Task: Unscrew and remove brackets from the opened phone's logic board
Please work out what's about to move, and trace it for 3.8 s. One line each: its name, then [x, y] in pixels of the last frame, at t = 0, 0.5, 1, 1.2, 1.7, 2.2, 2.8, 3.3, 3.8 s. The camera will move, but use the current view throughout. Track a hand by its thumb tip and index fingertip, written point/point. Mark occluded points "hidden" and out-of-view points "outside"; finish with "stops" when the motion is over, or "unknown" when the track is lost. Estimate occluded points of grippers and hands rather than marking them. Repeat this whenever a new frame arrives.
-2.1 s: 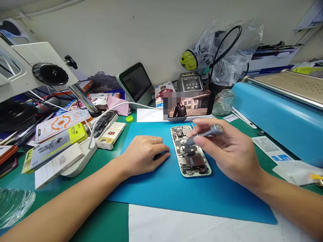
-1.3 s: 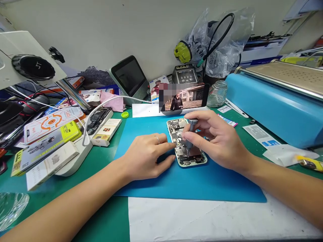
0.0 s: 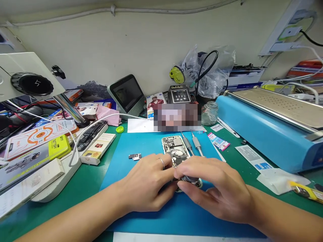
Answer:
gray precision screwdriver: [189, 179] [189, 153] [194, 147] [197, 140] [212, 133] [211, 135] [210, 135] [208, 136] [205, 136]
small squarish metal bracket: hidden hidden hidden hidden [173, 174] [172, 172] [172, 171] [172, 169] [147, 169]
left hand: [177, 183]/[178, 181] [174, 179]/[172, 179] [171, 169]/[169, 166] [157, 161]/[157, 159] [156, 176]/[155, 169] [176, 175]/[174, 169] [179, 176]/[177, 167] [180, 176]/[176, 169] [149, 163]/[144, 157]
right hand: [182, 182]/[175, 176] [182, 154]/[184, 141] [187, 145]/[191, 130] [193, 138]/[199, 121] [205, 130]/[218, 117] [202, 131]/[218, 114] [202, 133]/[214, 116] [201, 134]/[211, 118] [197, 135]/[207, 118]

